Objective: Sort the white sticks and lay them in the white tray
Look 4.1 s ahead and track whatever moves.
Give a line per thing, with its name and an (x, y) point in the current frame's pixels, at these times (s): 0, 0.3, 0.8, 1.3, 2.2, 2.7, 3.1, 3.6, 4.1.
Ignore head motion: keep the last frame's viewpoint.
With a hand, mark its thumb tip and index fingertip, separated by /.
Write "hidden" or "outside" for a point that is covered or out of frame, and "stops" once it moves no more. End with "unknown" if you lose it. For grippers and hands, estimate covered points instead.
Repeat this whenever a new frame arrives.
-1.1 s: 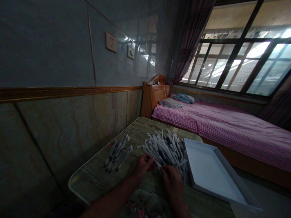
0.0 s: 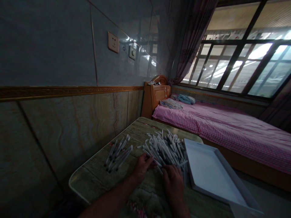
white pen: (155, 160) (154, 160) (154, 160) (150, 155) (144, 153) hidden hidden hidden hidden
left hand: (155, 156)/(152, 158) (154, 157)/(152, 157) (155, 157)/(151, 158) (151, 153)/(148, 155) (146, 150)/(143, 150) (145, 152)/(149, 153) (129, 152)/(129, 151) (127, 154)/(126, 153) (142, 147)/(140, 146)
right hand: (164, 168)/(163, 171) (165, 167)/(162, 171) (164, 168)/(162, 171) (165, 168)/(164, 167) (166, 169)/(165, 173) (149, 184)/(145, 173) (151, 182)/(147, 175) (152, 179)/(148, 179) (158, 172)/(154, 169)

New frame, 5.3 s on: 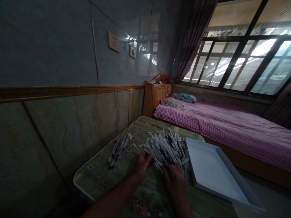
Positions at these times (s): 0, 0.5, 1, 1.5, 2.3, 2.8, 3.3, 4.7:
white pen: (155, 159) (155, 159) (155, 159) (156, 159) (152, 156) (143, 154) (147, 155) (145, 157)
left hand: (154, 153)/(151, 156) (154, 153)/(151, 156) (154, 154)/(151, 156) (153, 153)/(150, 156) (152, 152)/(148, 155) (134, 145)/(135, 149) (146, 149)/(144, 147) (144, 147)/(145, 146)
right hand: (164, 167)/(163, 167) (166, 165)/(163, 167) (165, 165)/(164, 170) (165, 166)/(164, 169) (165, 166)/(164, 165) (170, 165)/(169, 169) (168, 165)/(169, 168) (164, 168)/(161, 171)

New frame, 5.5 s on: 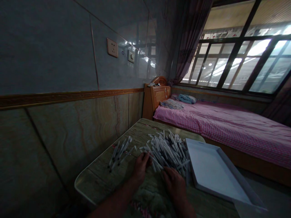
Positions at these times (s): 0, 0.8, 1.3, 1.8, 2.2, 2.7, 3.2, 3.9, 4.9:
white pen: (154, 160) (154, 159) (153, 158) (148, 156) (143, 155) (146, 159) hidden hidden hidden
left hand: (150, 153)/(149, 156) (150, 153)/(149, 155) (148, 152)/(146, 155) (143, 149)/(143, 152) (132, 147)/(134, 150) (144, 149)/(144, 152) (150, 158)/(149, 150) (157, 151)/(156, 143) (142, 149)/(143, 145)
right hand: (164, 170)/(161, 169) (166, 169)/(164, 169) (169, 168)/(168, 165) (167, 167)/(166, 171) (169, 166)/(169, 172) (170, 167)/(168, 169) (169, 168)/(167, 167) stops

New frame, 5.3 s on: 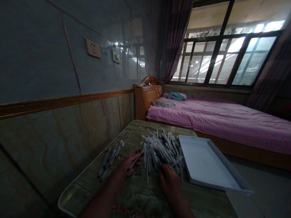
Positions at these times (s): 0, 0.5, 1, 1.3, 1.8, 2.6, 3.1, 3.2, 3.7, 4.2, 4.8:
white pen: (135, 160) (141, 163) (150, 162) (149, 160) (149, 160) (149, 160) (149, 159) (149, 159) (148, 157) (144, 156) (145, 157)
left hand: (141, 154)/(141, 152) (144, 153)/(145, 152) (145, 154)/(143, 153) (147, 155)/(145, 155) (146, 155)/(144, 155) (146, 155)/(144, 155) (146, 155)/(144, 155) (146, 155)/(144, 155) (144, 154)/(143, 154) (141, 152)/(140, 153) (141, 151)/(139, 153)
right hand: (161, 171)/(158, 170) (151, 176)/(147, 177) (157, 168)/(154, 176) (160, 166)/(157, 173) (160, 166)/(158, 168) (161, 165)/(159, 168) (160, 166)/(159, 168) (161, 166)/(159, 165) (162, 167)/(160, 168) (163, 166)/(161, 163) (160, 166)/(157, 166)

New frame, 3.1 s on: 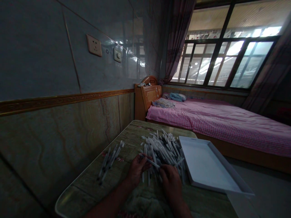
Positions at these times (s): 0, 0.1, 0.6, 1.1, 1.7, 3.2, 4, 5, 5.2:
white pen: (151, 161) (151, 161) (149, 159) (145, 158) (146, 159) hidden hidden hidden hidden
small bunch of white pens: (110, 160) (110, 160) (110, 160) (110, 160) (110, 160) (113, 154) (132, 160) (141, 170) (141, 167)
left hand: (148, 157)/(145, 157) (148, 157)/(145, 157) (146, 155)/(144, 156) (142, 153)/(141, 155) (142, 153)/(140, 154) (119, 154)/(116, 149) (124, 160)/(123, 158) (142, 155)/(140, 151) (148, 160)/(147, 154)
right hand: (162, 168)/(160, 169) (162, 168)/(160, 167) (163, 169)/(161, 169) (165, 168)/(162, 165) (161, 168)/(158, 168) (164, 167)/(164, 176) (163, 166)/(163, 175) (164, 166)/(163, 174) (163, 168)/(161, 173)

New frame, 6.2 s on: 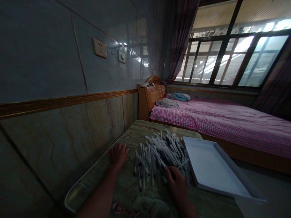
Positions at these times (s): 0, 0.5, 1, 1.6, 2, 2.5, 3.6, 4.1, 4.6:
white pen: (159, 159) (159, 158) (159, 159) (157, 160) (157, 167) (162, 163) (156, 163) stops
left hand: (127, 148)/(127, 144) (132, 147)/(133, 143) (132, 146)/(135, 142) (133, 147)/(135, 144) (142, 151)/(144, 156) (159, 165)/(162, 169) (155, 157)/(155, 160) stops
right hand: (166, 167)/(165, 172) (166, 167)/(165, 172) (166, 168)/(165, 173) (166, 167)/(165, 172) (169, 167)/(167, 175) (173, 166)/(170, 171) (166, 168)/(163, 170) (168, 167)/(165, 168) (168, 167)/(165, 169)

